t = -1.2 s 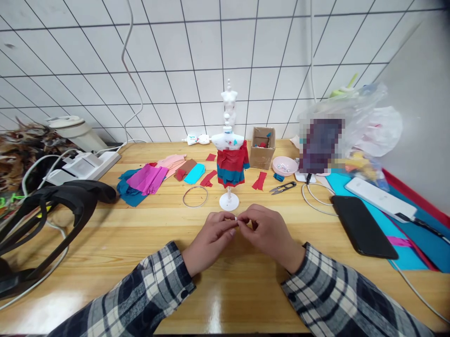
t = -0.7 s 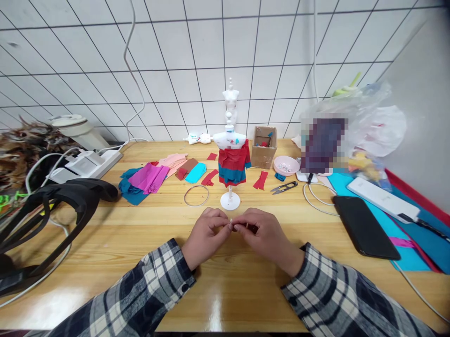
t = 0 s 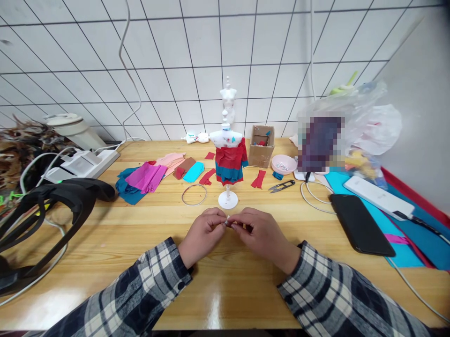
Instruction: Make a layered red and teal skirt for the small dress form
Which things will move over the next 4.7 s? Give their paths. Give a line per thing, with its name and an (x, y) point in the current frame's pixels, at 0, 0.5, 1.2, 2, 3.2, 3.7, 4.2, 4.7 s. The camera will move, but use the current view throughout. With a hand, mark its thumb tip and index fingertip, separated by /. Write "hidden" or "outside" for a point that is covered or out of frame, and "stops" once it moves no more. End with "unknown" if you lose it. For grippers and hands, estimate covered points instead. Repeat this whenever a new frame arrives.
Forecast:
small dress form with red and teal skirt: (229, 163) (229, 163) (229, 163) (229, 163) (229, 163) (229, 163) (226, 170) (207, 200)
small piece of double-sided tape: (228, 220) (229, 224) (233, 226) (226, 214) (228, 219) (250, 193) hidden hidden
white tape backing strip: (228, 218) (230, 223) (238, 221) (263, 134) hidden hidden hidden hidden
left hand: (227, 223)/(234, 230) (228, 225)/(233, 231) (229, 229)/(241, 232) (219, 216)/(228, 219) (226, 221)/(232, 223) (200, 174)/(188, 137) (239, 159)/(234, 138) (195, 204)/(181, 187)
right hand: (235, 226)/(227, 224) (236, 225)/(230, 224) (240, 219)/(243, 219) (264, 133)/(263, 129) (231, 219)/(228, 221) (255, 198)/(249, 194) (265, 146)/(254, 141) (222, 196)/(218, 194)

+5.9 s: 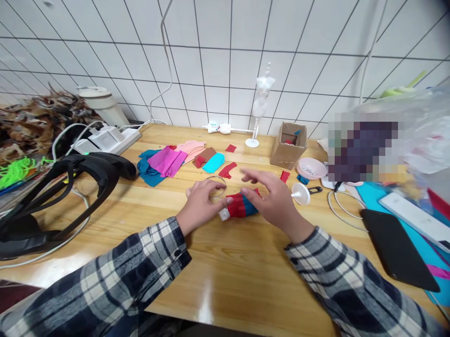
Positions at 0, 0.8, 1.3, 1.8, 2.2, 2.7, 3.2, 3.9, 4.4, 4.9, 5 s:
small dress form with red and teal skirt: (243, 204) (250, 217) (246, 204) (251, 211) (254, 221) (253, 221) (252, 221) (250, 217) (248, 213) (251, 217) (250, 218)
left hand: (231, 200)/(225, 189) (235, 225)/(233, 206) (234, 218)/(233, 204) (231, 216)/(226, 207) (232, 226)/(230, 222) (235, 226)/(234, 220) (234, 226)/(233, 227) (233, 224)/(232, 226) (234, 224)/(233, 227) stops
right hand: (244, 189)/(241, 173) (249, 209)/(240, 211) (249, 210)/(239, 207) (279, 187)/(279, 173) (239, 236)/(236, 218) (240, 228)/(241, 217) (241, 229)/(237, 223) (240, 226)/(234, 227) (241, 224)/(235, 216) (247, 212)/(237, 196) (242, 209)/(232, 196)

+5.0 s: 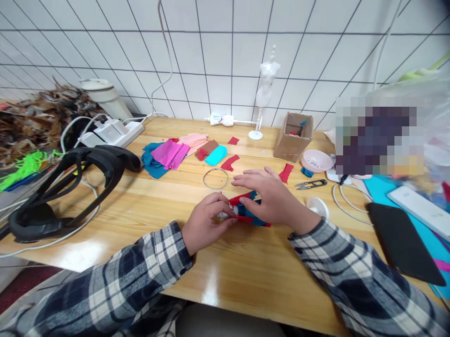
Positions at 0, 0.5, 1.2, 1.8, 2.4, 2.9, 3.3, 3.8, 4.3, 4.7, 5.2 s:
small dress form with red and teal skirt: (252, 210) (251, 213) (253, 214) (253, 214) (254, 216) (253, 215) (252, 217) (255, 210) (251, 178) (230, 200) (230, 196)
left hand: (235, 218)/(235, 219) (236, 217)/(236, 216) (235, 216)/(236, 215) (236, 216)/(235, 213) (238, 216)/(236, 212) (238, 215)/(238, 210) (234, 214)/(236, 212) (229, 199)/(224, 182) (249, 177)/(238, 141) (226, 171)/(225, 146) (189, 147)/(229, 146)
right hand: (243, 200)/(233, 188) (241, 206)/(238, 209) (241, 216)/(238, 213) (242, 212)/(240, 213) (242, 212)/(241, 214) (241, 213)/(240, 213) (241, 214)/(240, 214) (282, 212)/(278, 217) (265, 207)/(254, 210) (251, 228)/(244, 224) (253, 225)/(243, 220)

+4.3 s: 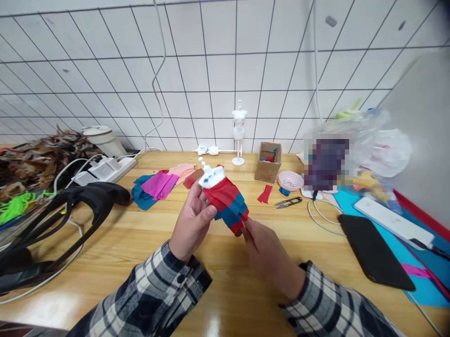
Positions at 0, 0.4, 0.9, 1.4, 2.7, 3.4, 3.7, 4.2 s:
small dress form with red and teal skirt: (227, 204) (211, 226) (210, 222) (213, 219) (217, 220) (213, 221) (217, 220) (228, 218)
left hand: (216, 206)/(213, 174) (201, 201)/(203, 180) (170, 186)/(206, 179) (209, 197)/(210, 182) (210, 194)/(219, 198) (202, 194)/(208, 181) (198, 191)/(210, 181) (210, 202)/(215, 196)
right hand: (245, 229)/(237, 233) (234, 252)/(228, 249) (235, 249)/(226, 245) (233, 251)/(227, 251) (237, 251)/(232, 257) (234, 255)/(226, 255) (235, 253)/(227, 251) (251, 240)/(249, 242)

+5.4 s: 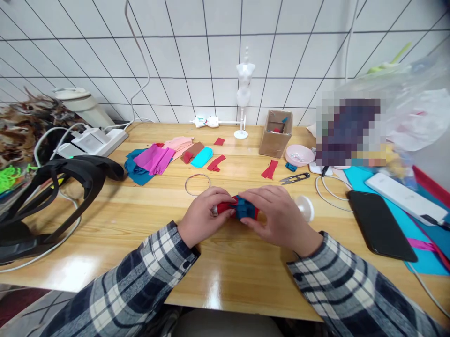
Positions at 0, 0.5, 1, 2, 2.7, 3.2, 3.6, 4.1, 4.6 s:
small dress form with red and teal skirt: (243, 208) (243, 209) (244, 207) (244, 207) (245, 207) (248, 207) (245, 196) (237, 176) (223, 196)
left hand: (234, 210)/(237, 203) (237, 211)/(239, 204) (236, 210)/(239, 206) (230, 205)/(231, 203) (229, 204)/(231, 201) (229, 205)/(229, 203) (209, 185)/(209, 179) (198, 187)/(228, 165) (205, 191)/(216, 167)
right hand: (245, 216)/(241, 196) (246, 209)/(243, 210) (246, 210)/(245, 210) (249, 207)/(248, 207) (252, 206)/(250, 201) (273, 198)/(264, 193) (278, 196)/(273, 198) (256, 201)/(260, 202) (249, 206)/(252, 207)

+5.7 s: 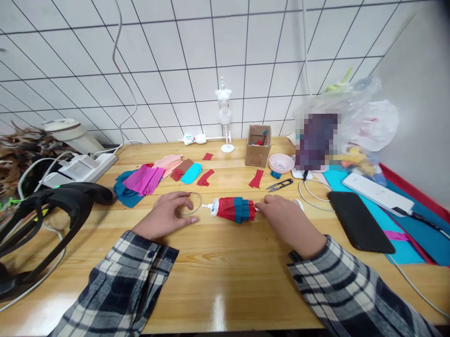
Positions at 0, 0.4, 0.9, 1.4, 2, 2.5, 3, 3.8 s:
small dress form with red and teal skirt: (238, 210) (235, 201) (231, 191) stops
thin roll of double-sided tape: (190, 203) (171, 186) (205, 197) (225, 216) (220, 218) stops
left hand: (196, 216)/(190, 210) (177, 191)/(177, 192) (202, 207)/(202, 202) (230, 234)/(234, 231) (227, 235)/(237, 227) (227, 236)/(234, 221) (228, 239)/(230, 211) (230, 235)/(229, 210)
right hand: (268, 210)/(263, 213) (264, 204)/(253, 202) (257, 199)/(249, 192) (240, 228)/(231, 218) (234, 229)/(230, 214) (233, 230)/(229, 227) stops

